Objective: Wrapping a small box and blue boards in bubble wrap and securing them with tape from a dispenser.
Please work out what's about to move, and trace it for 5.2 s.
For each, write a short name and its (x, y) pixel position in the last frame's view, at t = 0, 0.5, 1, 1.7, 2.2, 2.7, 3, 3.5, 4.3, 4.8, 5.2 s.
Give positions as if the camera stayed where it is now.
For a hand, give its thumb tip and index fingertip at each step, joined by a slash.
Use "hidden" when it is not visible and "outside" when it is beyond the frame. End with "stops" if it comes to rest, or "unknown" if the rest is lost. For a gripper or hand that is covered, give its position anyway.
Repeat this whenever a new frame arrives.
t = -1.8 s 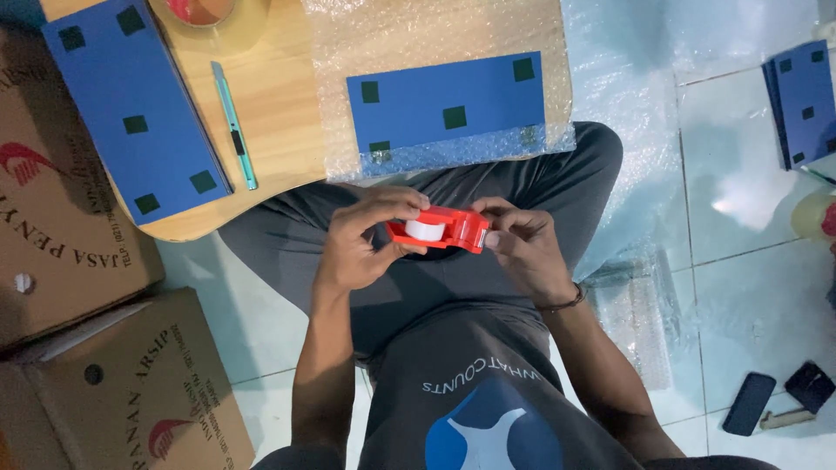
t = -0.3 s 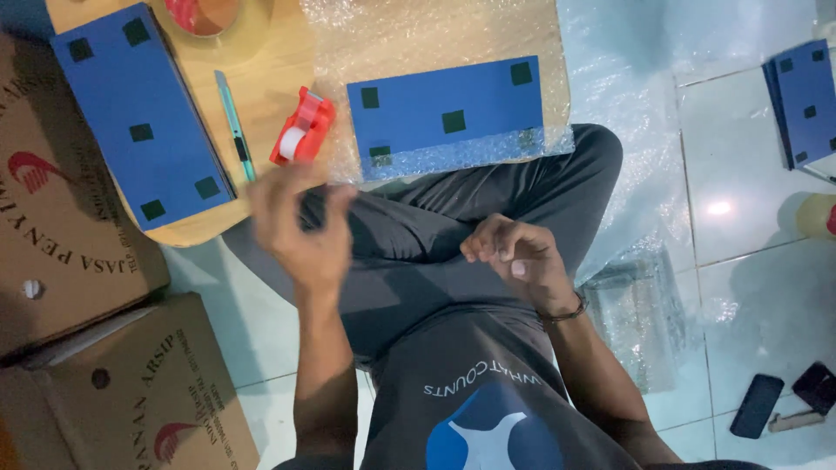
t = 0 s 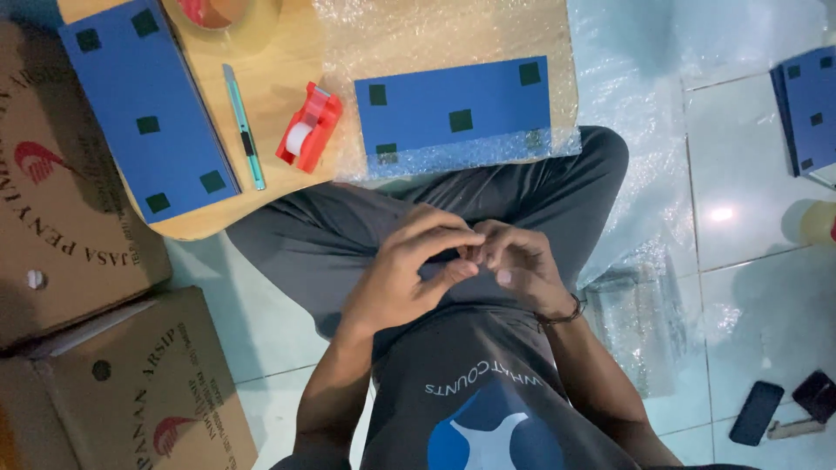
small strip of clear tape: (475, 253) (472, 261) (457, 250) (422, 197) (443, 145) (458, 140) (453, 140) (450, 137) (454, 141) hidden hidden
left hand: (474, 260)/(487, 237) (466, 249)/(470, 261) (446, 233)/(448, 253) (412, 185)/(421, 202) (444, 143)/(430, 152) (450, 132)/(439, 143) (449, 131)/(436, 140) (444, 127)/(437, 128) (455, 137)/(431, 135) (450, 132)/(427, 139) (444, 125)/(421, 130)
right hand: (497, 278)/(493, 265) (484, 281)/(479, 272) (470, 255)/(480, 239) (484, 198)/(492, 198) (446, 186)/(455, 153) (457, 164)/(467, 136) (447, 164)/(448, 143) (451, 182)/(447, 155) (451, 170)/(465, 141) (465, 185)/(467, 168) (464, 186)/(468, 166)

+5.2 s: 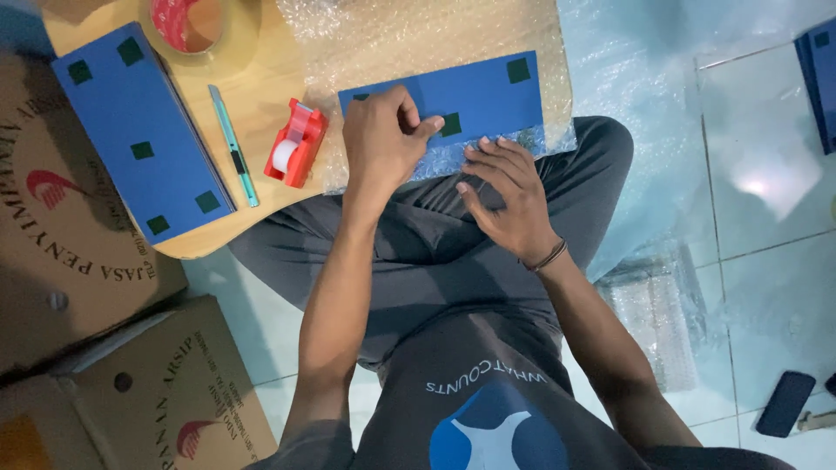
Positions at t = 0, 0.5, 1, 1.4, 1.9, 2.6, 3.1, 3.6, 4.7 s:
blue board with dark pads and pale reverse side: (444, 119) (444, 119) (445, 130) (453, 149) (467, 161) (463, 98) (475, 84) (476, 92) (474, 104)
clear bubble wrap sheet: (435, 76) (435, 76) (436, 79) (442, 89) (451, 99) (450, 58) (468, 55) (469, 62) (470, 69)
left hand: (438, 126)/(414, 133) (439, 193)/(419, 166) (421, 185)/(414, 157) (399, 184)/(411, 173) (406, 181)/(419, 179) (407, 96)/(403, 98) (404, 36)/(417, 21) (462, 99)/(442, 49) (457, 105)/(445, 61)
right hand: (460, 187)/(463, 167) (461, 185)/(467, 158) (491, 172)/(470, 154) (504, 183)/(480, 184) (535, 184)/(500, 171) (558, 92)/(515, 85) (537, 38)/(517, 18) (502, 82)/(516, 25) (550, 5)/outside

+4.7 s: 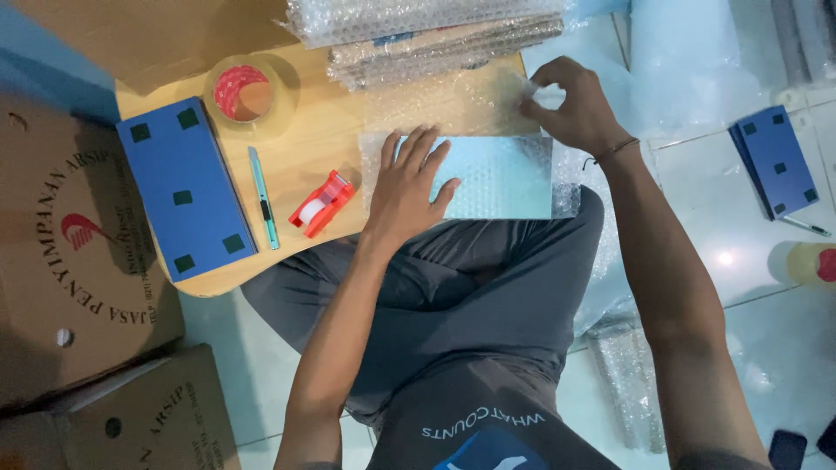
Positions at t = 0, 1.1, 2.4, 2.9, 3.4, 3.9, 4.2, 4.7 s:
clear bubble wrap sheet: (465, 151) (473, 175) (476, 177) (464, 173) stops
left hand: (456, 178)/(445, 146) (447, 177)/(424, 191) (442, 187)/(437, 176) (450, 194)/(436, 175) (448, 193)/(435, 176) (448, 196)/(435, 178) (483, 174)/(458, 161) (489, 165)/(472, 118)
right hand: (525, 106)/(533, 91) (519, 200)/(518, 197) (497, 200)/(506, 172) (463, 186)/(464, 153) (469, 178)/(489, 127) (487, 176)/(515, 126) stops

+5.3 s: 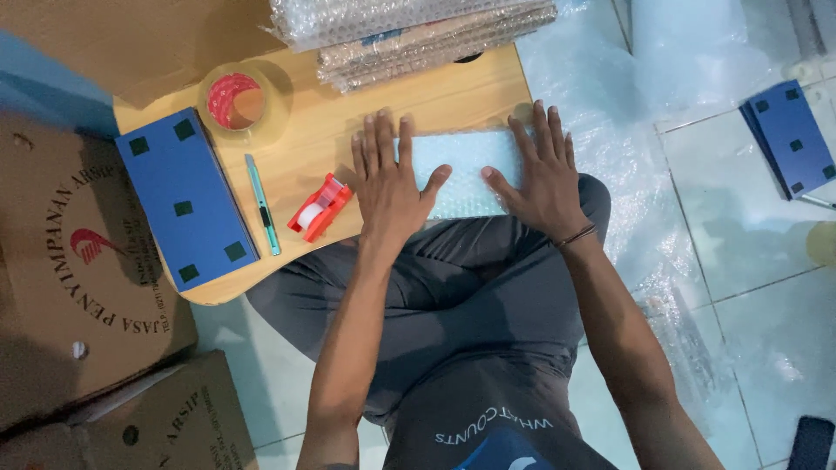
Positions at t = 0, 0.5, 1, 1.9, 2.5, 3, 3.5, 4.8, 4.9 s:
left hand: (451, 168)/(404, 117) (459, 181)/(422, 131) (448, 171)/(409, 122) (426, 162)/(401, 123) (434, 206)/(426, 184) (434, 205)/(422, 193) (436, 180)/(422, 156) (400, 228)/(378, 195) (368, 216)/(333, 185)
right hand: (483, 171)/(511, 117) (486, 172)/(513, 118) (447, 169)/(458, 122) (480, 168)/(483, 127) (473, 176)/(486, 126) (472, 185)/(480, 175) (472, 169)/(472, 161) (467, 187)/(476, 175) (464, 186)/(477, 179)

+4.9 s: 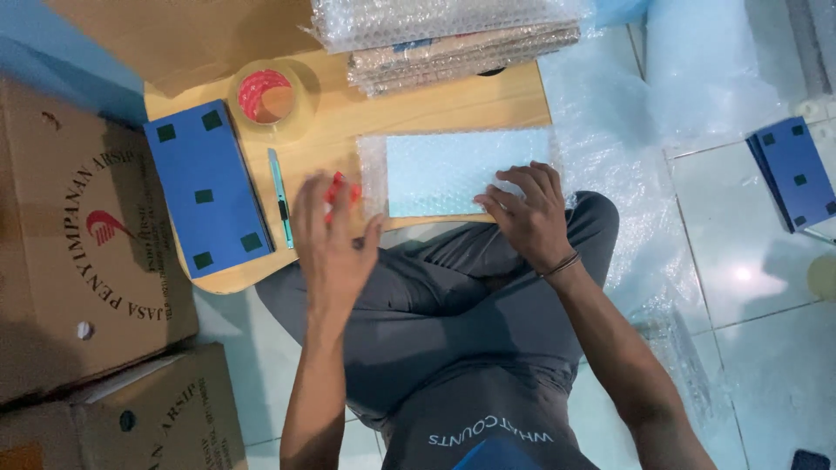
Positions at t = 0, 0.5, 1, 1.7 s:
red tape dispenser: (334, 202) (334, 211) (424, 234) (430, 240)
left hand: (381, 216)/(352, 183) (350, 217)/(319, 190) (419, 241)/(427, 210) (414, 259)/(427, 222)
right hand: (476, 195)/(488, 188) (475, 200)/(487, 191) (441, 241)/(438, 217) (452, 261)/(456, 246)

